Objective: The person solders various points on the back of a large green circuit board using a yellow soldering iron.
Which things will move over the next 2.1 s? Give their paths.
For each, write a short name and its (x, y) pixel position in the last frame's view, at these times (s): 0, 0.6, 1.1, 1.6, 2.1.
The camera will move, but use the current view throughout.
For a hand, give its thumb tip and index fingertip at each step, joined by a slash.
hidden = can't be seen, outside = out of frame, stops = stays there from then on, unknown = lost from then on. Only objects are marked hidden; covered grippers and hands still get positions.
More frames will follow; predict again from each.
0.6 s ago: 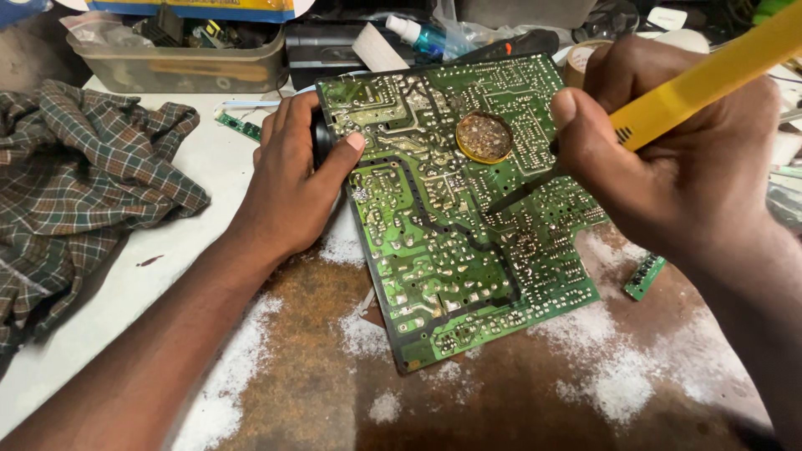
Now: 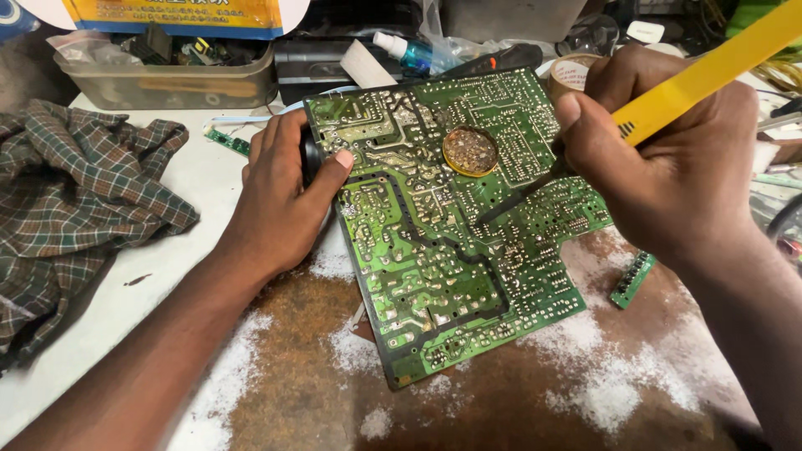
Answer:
yellow soldering iron: (654, 109) (645, 145) (650, 139) (656, 115) (642, 127)
right hand: (561, 104)/(605, 153) (551, 126)/(599, 174) (559, 122)/(594, 171) (566, 103)/(593, 156) (554, 112)/(592, 165)

